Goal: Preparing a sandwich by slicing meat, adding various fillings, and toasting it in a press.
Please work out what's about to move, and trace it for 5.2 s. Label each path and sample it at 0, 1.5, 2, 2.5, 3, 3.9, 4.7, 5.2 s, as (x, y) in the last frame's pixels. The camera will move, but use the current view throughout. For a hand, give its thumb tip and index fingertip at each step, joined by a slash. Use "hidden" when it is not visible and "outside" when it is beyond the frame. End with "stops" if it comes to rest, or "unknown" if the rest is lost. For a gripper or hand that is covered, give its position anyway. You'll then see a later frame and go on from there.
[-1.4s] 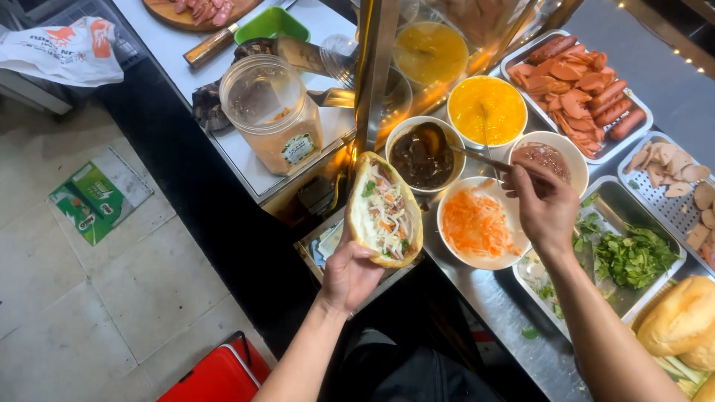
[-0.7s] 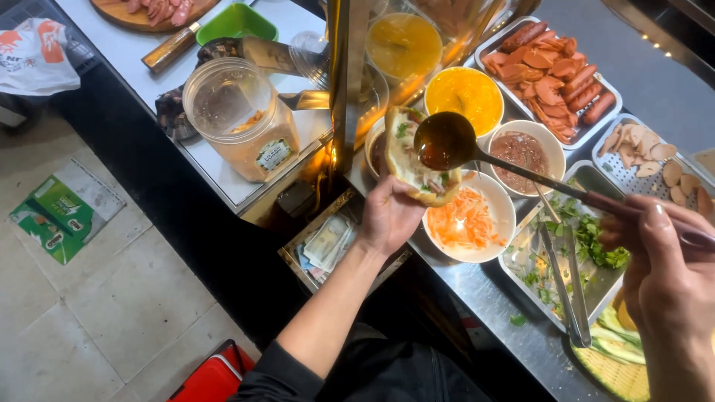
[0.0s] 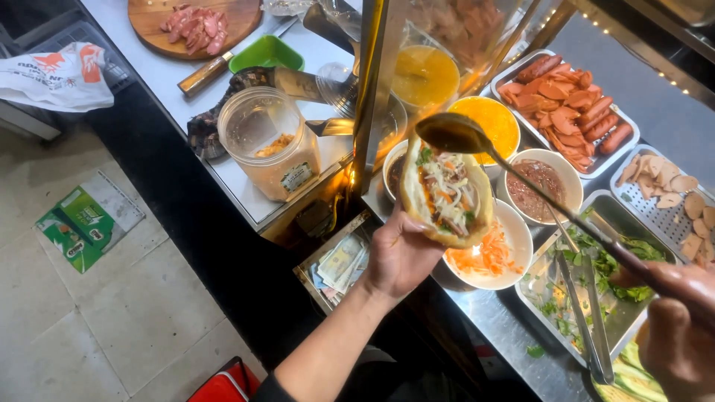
filled baguette sandwich: (445, 192) outside outside outside outside hidden hidden hidden
long-handled sauce ladle: (547, 199) (467, 234) stops
left hand: (424, 219)/(436, 162) outside outside outside outside outside outside outside
right hand: (672, 300)/(647, 268) outside outside outside outside outside outside (240, 287)/(239, 270)

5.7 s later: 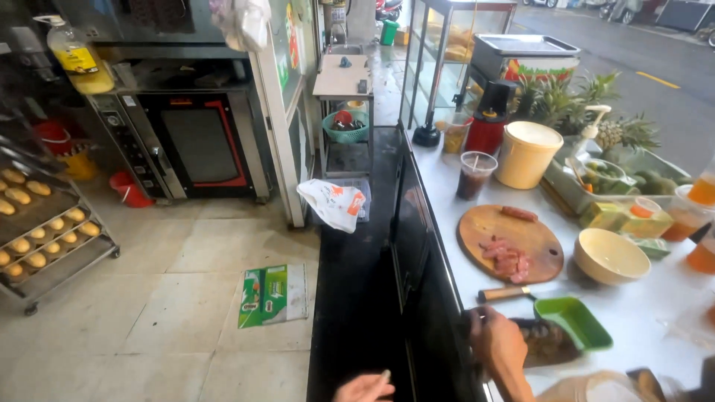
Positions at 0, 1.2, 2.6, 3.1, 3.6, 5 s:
wooden-handled knife: (527, 290) (527, 290) (499, 263) (469, 236) (492, 245) (497, 237)
piece of red sausage: (517, 213) (517, 213) (500, 223) (480, 197) (493, 232) (498, 236)
right hand: (474, 315)/(473, 319) (498, 289)/(532, 299) (467, 251)/(494, 262) (455, 241)/(469, 242) (468, 244)/(484, 248) (484, 233)/(489, 244)

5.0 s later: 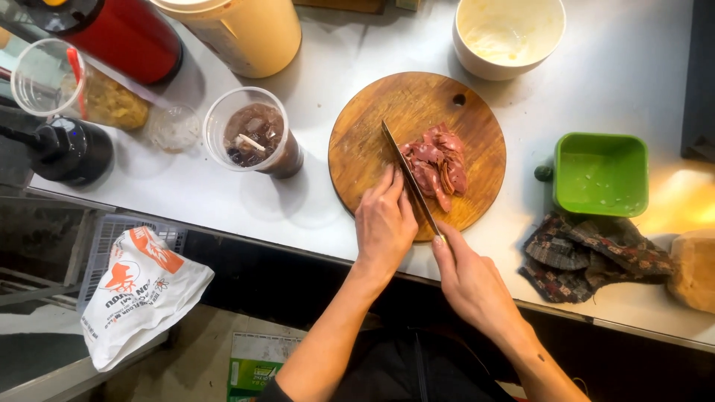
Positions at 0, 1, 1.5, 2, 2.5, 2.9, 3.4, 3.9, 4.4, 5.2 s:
wooden-handled knife: (420, 201) (415, 206) (421, 209) (416, 209) (413, 201) (409, 187) (429, 197) (416, 205) (414, 195) (427, 228)
right hand: (435, 244)/(432, 224) (433, 252)/(430, 232) (444, 261)/(437, 239) (438, 255)/(433, 242) (438, 250)/(431, 231) (432, 240)/(426, 231) (443, 241)/(439, 230) (438, 256)/(434, 242) (436, 244)/(430, 233) (447, 273)/(441, 261)

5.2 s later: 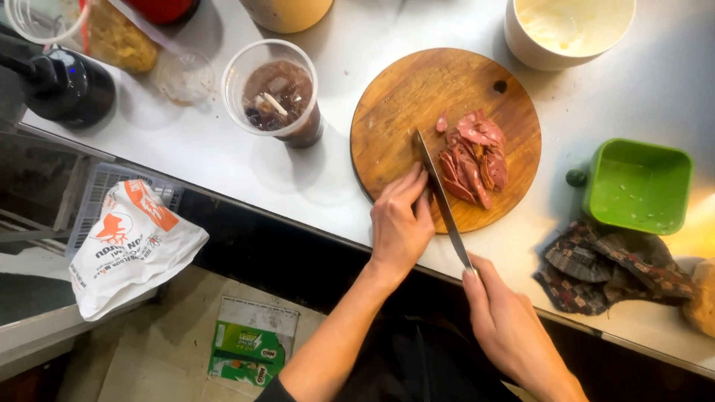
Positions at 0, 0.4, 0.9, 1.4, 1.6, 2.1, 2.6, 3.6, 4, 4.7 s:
wooden-handled knife: (449, 218) (453, 192) (436, 189) (449, 192) (441, 199) (440, 205) (442, 194) (431, 194) (437, 206) (433, 193)
piece of red sausage: (428, 182) (427, 182) (426, 183) (426, 186) (429, 189) (425, 188) (421, 191) (422, 193) (423, 196) (420, 190)
left hand: (421, 195)/(426, 168) (421, 193)/(425, 169) (421, 195)/(427, 170) (419, 201)/(425, 173) (420, 202)/(427, 173) (419, 204)/(426, 174) (417, 204)/(423, 176) (415, 210)/(423, 179) stops
right hand: (464, 267)/(457, 254) (466, 246)/(458, 229) (455, 249)/(446, 237) (459, 245)/(449, 230) (457, 257)/(449, 238) (459, 260)/(451, 246) (457, 248)/(447, 234) (451, 250)/(441, 233) (457, 265)/(447, 245) (448, 241)/(437, 226)

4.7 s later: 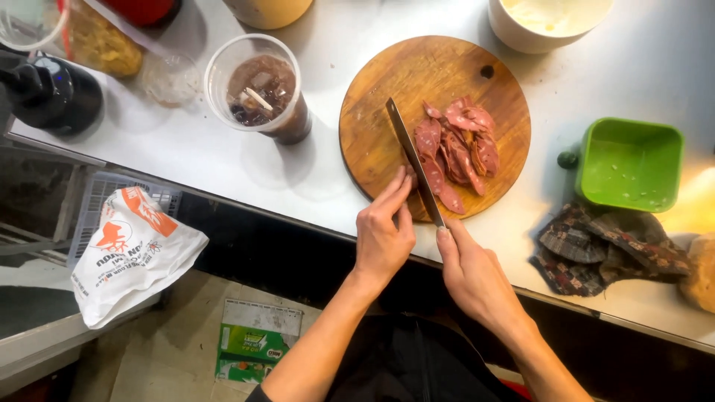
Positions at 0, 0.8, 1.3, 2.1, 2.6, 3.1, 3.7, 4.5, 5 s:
wooden-handled knife: (423, 183) (424, 189) (425, 195) (428, 188) (424, 201) (424, 189) (475, 189) (523, 144) (523, 144)
dark checkered cloth: (603, 248) (603, 248) (603, 248) (603, 248) (603, 248) (603, 248) (603, 248) (627, 245) (596, 248)
left hand: (406, 200)/(412, 172) (406, 197)/(414, 173) (404, 199)/(412, 172) (404, 190)/(409, 171) (403, 192)/(409, 171) (403, 189)/(410, 172) (454, 159)/(451, 150) (604, 262)/(645, 242) (579, 235)/(572, 235)
right hand: (439, 230)/(429, 217) (442, 245)/(438, 224) (443, 251)/(437, 237) (444, 242)/(438, 223) (439, 255)/(432, 235) (443, 241)/(434, 227) (488, 252)/(492, 213) (642, 259)/(662, 240) (658, 375)/(663, 348)

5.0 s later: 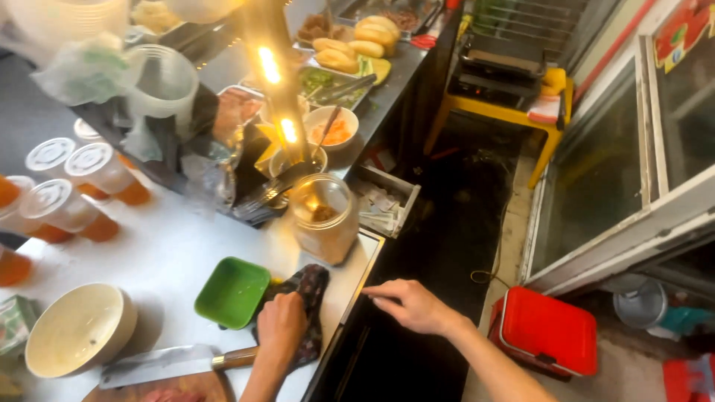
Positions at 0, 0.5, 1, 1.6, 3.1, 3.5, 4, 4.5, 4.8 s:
sandwich press lid with handle: (503, 56) (503, 56) (503, 56) (503, 56) (497, 68) (514, 29) (531, 6) stops
dark checkered cloth: (302, 307) (367, 234) hidden hidden hidden hidden hidden hidden hidden
wooden basting brush: hidden hidden hidden hidden (556, 73) (579, 64) (504, 46) (503, 39) (499, 50)
left hand: (293, 314)/(297, 314) (415, 138)/(412, 163) (430, 53)/(433, 63) (499, 58)/(495, 45) (478, 85)/(474, 87) (493, 35)/(487, 39) outside stops
right hand: (378, 302)/(363, 291) (535, 180)/(525, 172) (567, 111)/(561, 109) (552, 96)/(559, 92) (561, 70)/(558, 76) (581, 61)/(580, 65) (506, 45)/(505, 48) (502, 43)/(500, 40) (502, 52)/(497, 51)

